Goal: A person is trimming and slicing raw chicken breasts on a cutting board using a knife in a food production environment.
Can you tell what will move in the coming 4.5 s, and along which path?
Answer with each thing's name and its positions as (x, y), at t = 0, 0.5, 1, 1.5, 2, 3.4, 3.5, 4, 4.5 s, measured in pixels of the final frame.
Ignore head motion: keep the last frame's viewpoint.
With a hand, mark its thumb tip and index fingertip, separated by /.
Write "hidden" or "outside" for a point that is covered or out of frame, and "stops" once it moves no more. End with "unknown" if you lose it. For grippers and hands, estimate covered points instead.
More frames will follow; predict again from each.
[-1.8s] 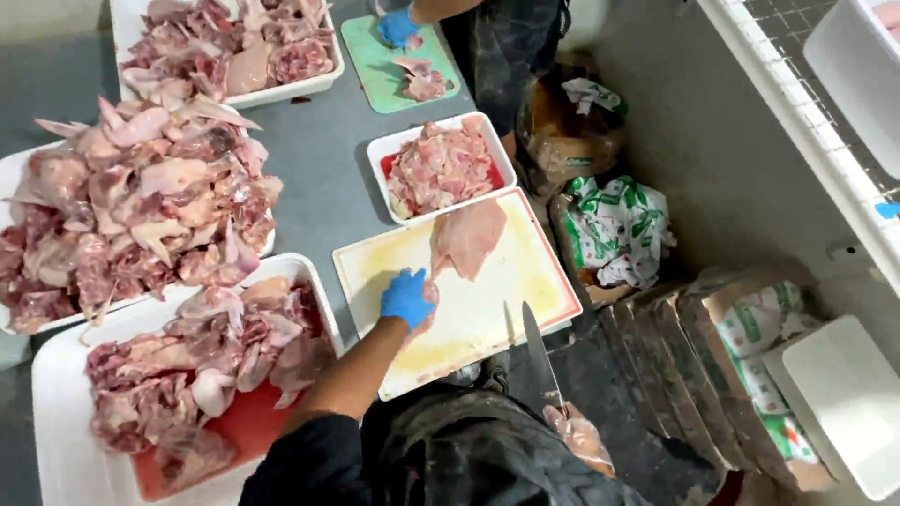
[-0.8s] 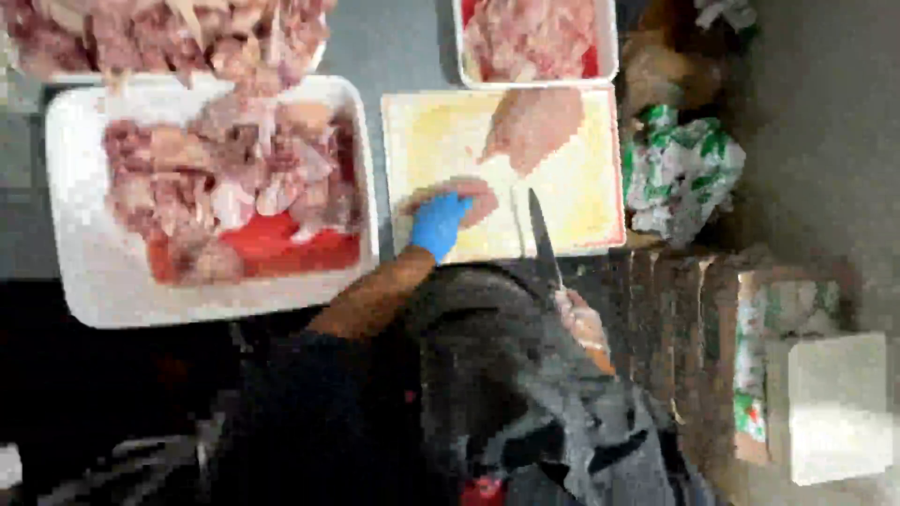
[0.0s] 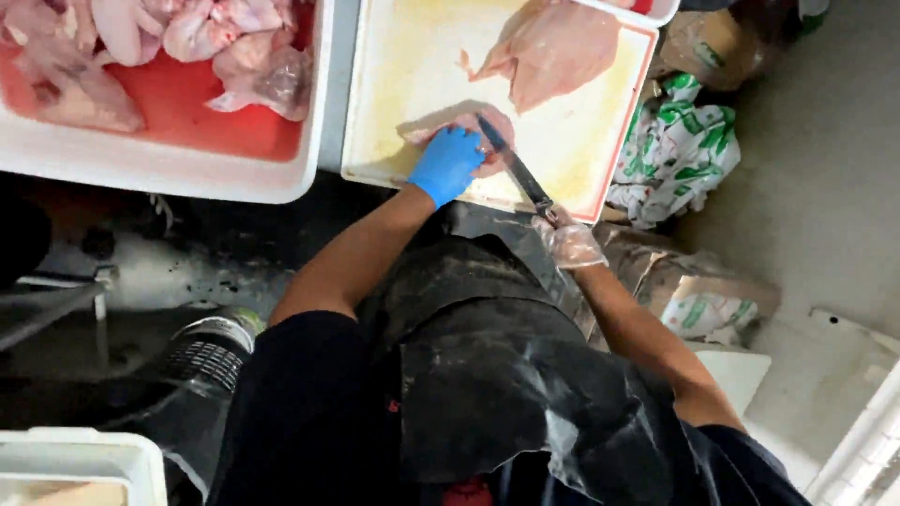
large kitchen knife: (522, 176) (495, 182) (480, 163) (520, 245) (520, 226) (557, 245) (558, 246) (562, 239) (544, 230)
raw chicken breast piece: (467, 139) (478, 140) (491, 128) (429, 109) (441, 116) (448, 112) stops
small chicken tender strip: hidden (455, 142) (428, 93) (532, 125) (532, 125) (532, 125) (532, 125) (582, 140) (557, 151)
left hand: (471, 162)/(473, 161) (470, 152)/(460, 151) (464, 114)/(457, 109) (461, 147)/(477, 131) (459, 111)/(461, 109) outside (562, 86)/(570, 74) (554, 145)/(568, 138) (535, 175)/(535, 162)
right hand: (538, 231)/(547, 228) (498, 229)/(513, 220) (489, 207)/(498, 197) (513, 295)/(519, 286) (514, 269)/(529, 272) (542, 285)/(538, 291) (537, 284)/(539, 285) (532, 276)/(537, 277) (528, 265)/(516, 270)

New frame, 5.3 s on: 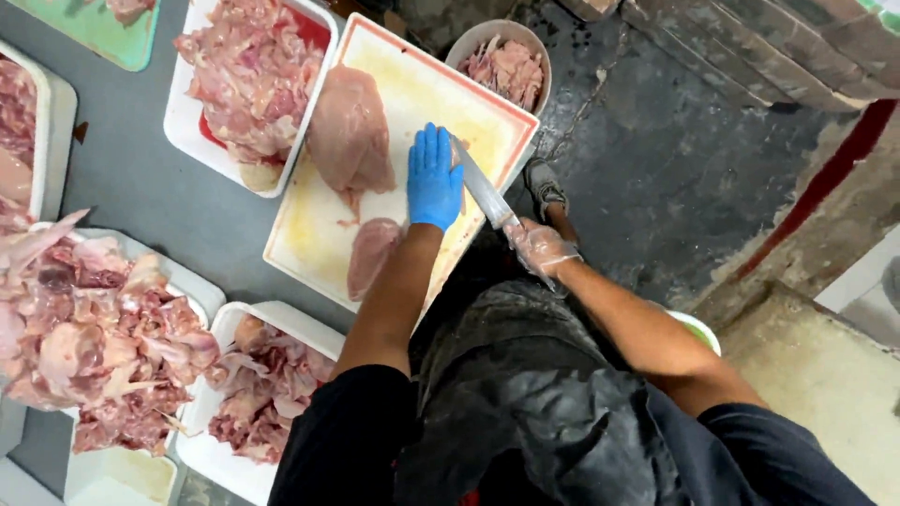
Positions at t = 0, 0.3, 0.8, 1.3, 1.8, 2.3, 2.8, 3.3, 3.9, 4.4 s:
large kitchen knife: (488, 198) (492, 217) (502, 237) (534, 258) (502, 220) (498, 243) (497, 241) (520, 249) (442, 151) (456, 158)
small chicken tender strip: (450, 155) (449, 158) (451, 159) (452, 164) (446, 161) (446, 162) (447, 162) (445, 174) (353, 141) (340, 190)
left hand: (461, 165)/(444, 130) (460, 164)/(442, 130) (458, 162)/(439, 130) (437, 147)/(439, 143) (442, 169)/(440, 158) (435, 167)/(433, 153) (436, 169)/(435, 155) (436, 166)/(431, 151) (346, 157)/(318, 132) (452, 288)/(369, 265)
right hand: (506, 226)/(509, 237) (512, 241)/(516, 256) (523, 263)/(531, 276) (554, 283)/(567, 289) (520, 248)/(532, 256) (514, 268)/(534, 271) (525, 274)/(536, 272) (535, 283)/(552, 272) (498, 168)/(494, 148) (536, 235)/(449, 153)

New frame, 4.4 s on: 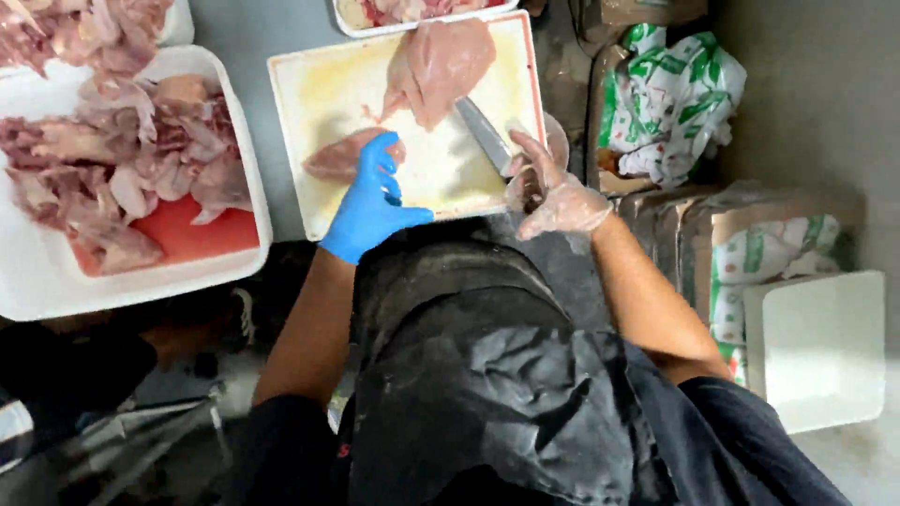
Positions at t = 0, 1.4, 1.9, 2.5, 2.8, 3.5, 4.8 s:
large kitchen knife: (492, 145) (492, 145) (492, 145) (496, 160) (484, 188) (445, 236) (438, 213)
raw chicken breast piece: (352, 155) (352, 155) (352, 155) (361, 162) (405, 176) (418, 185) (431, 184)
left hand: (434, 216)/(394, 141) (439, 351)/(391, 233) (418, 252)/(382, 185) (398, 173)/(382, 132) (436, 192)/(424, 146) (427, 207)/(443, 174) (436, 212)/(457, 182)
right hand: (514, 239)/(516, 138) (567, 365)/(543, 206) (541, 318)/(518, 181) (517, 207)/(525, 193) (488, 255)/(492, 254) (447, 272)/(431, 287) (445, 239)/(434, 247)

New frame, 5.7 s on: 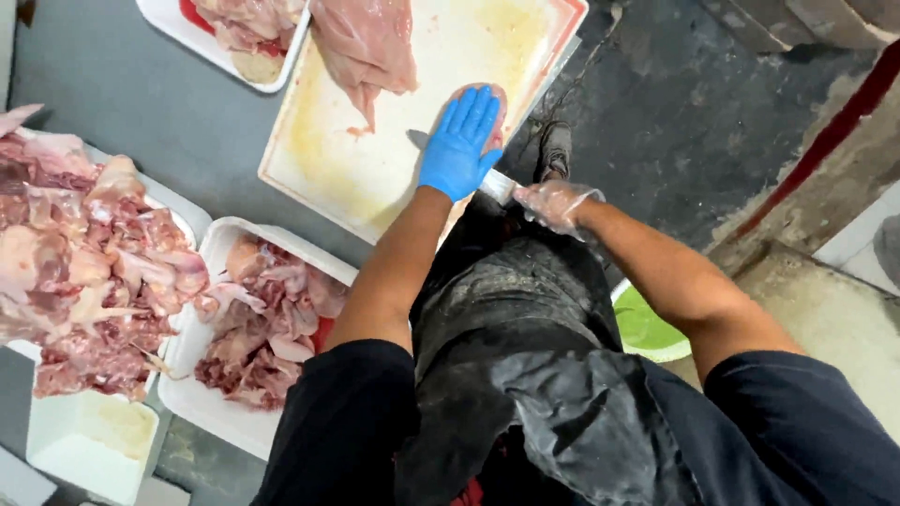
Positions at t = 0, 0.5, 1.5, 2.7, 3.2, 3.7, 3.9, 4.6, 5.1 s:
large kitchen knife: (487, 179) (475, 219) (546, 194) (511, 107) (495, 102) (485, 121) (505, 152) (464, 164) (456, 170)
raw chicken breast piece: (470, 132) (462, 127) (454, 145) (473, 128) (469, 122) stops
thin chicken breast slice: hidden hidden (394, 90) (357, 16) stops
left hand: (499, 146)/(493, 99) (500, 138)/(491, 91) (376, 70)/(385, 44) (496, 156)/(491, 108) (491, 147)/(485, 103) stops
right hand: (510, 184)/(515, 202) (508, 235)/(512, 247) (577, 231)/(578, 248) (532, 148)/(531, 187) (523, 132)/(519, 162) (514, 140)/(520, 173) (532, 162)/(544, 186) (500, 166)/(508, 183) (487, 184)/(497, 201)

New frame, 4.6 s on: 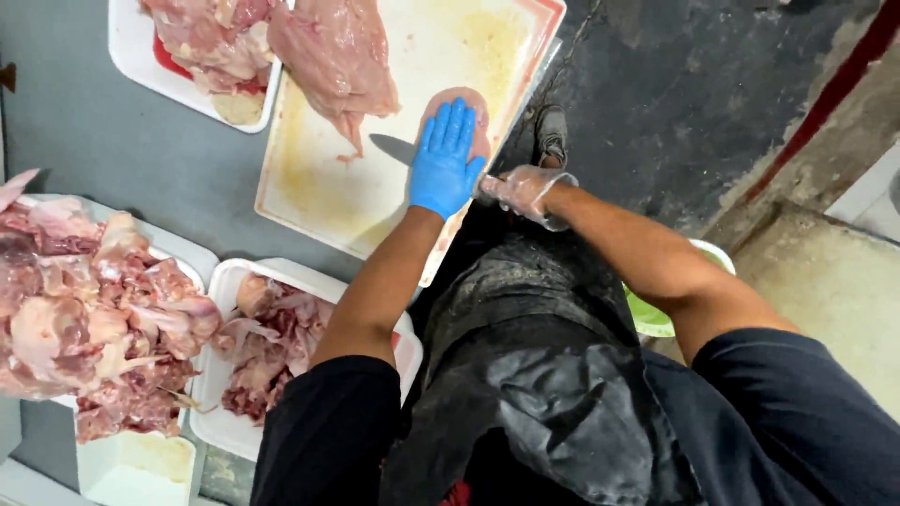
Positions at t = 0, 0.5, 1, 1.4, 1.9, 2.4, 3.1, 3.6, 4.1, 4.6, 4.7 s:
large kitchen knife: (453, 173) (443, 187) (521, 263) (548, 217) (557, 198) (461, 207) (457, 204) (560, 222) (539, 180) (531, 167) (528, 156)
raw chicken breast piece: (454, 136) (448, 139) (451, 138) (460, 149) (450, 198) (450, 198) (450, 198) (450, 198) (450, 198) (463, 154) (464, 146)
thin chicken breast slice: hidden hidden hidden hidden (363, 150) (377, 179) (398, 192) (335, 147) (330, 41) stops
left hand: (482, 153)/(472, 109) (481, 155)/(469, 109) (473, 140)/(470, 93) (470, 100)/(470, 93) (341, 162)/(359, 149) (356, 185)/(368, 183) (376, 200)/(396, 200) (281, 181)/(306, 170) (371, 82)/(344, 45) (485, 163)/(476, 119) (486, 160)/(478, 115)
right hand: (489, 173)/(500, 187) (475, 200)/(488, 212) (549, 260)/(574, 271) (583, 252)/(588, 264) (578, 219)/(578, 238) (499, 219)/(499, 242) (492, 213)/(503, 233) (599, 234)/(621, 263) (561, 209)/(566, 229) (553, 199)/(553, 214) (550, 190)/(548, 205)

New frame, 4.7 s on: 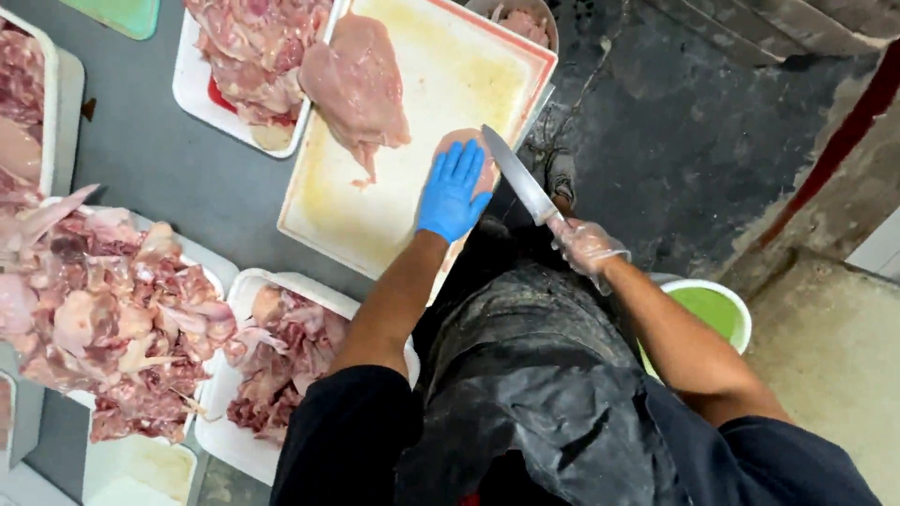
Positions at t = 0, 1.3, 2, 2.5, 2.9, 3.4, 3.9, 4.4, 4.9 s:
large kitchen knife: (529, 190) (488, 168) (484, 188) (483, 195) (487, 207) (449, 201) (510, 277) (525, 280) (515, 227)
raw chicken breast piece: (461, 173) (467, 160) (466, 172) (464, 165) (458, 166) (441, 168) (441, 171) (442, 190) (442, 190)
thin chicken breast slice: hidden hidden hidden hidden hidden hidden hidden (400, 139) (378, 155)
left hand: (488, 191)/(482, 152) (491, 185)/(482, 148) (484, 194)/(484, 159) (483, 193)/(484, 157) (483, 187)/(482, 150) (484, 186)/(480, 145) (483, 185)/(477, 140) (410, 153)/(403, 138) (364, 172)/(347, 150)
right hand: (549, 221)/(548, 237) (511, 179)/(525, 215) (509, 191)/(519, 219) (508, 201)/(523, 231) (500, 215)/(525, 246) (470, 222)/(501, 250) (536, 272)/(564, 293) (550, 306)/(572, 314) (537, 245)/(555, 270)

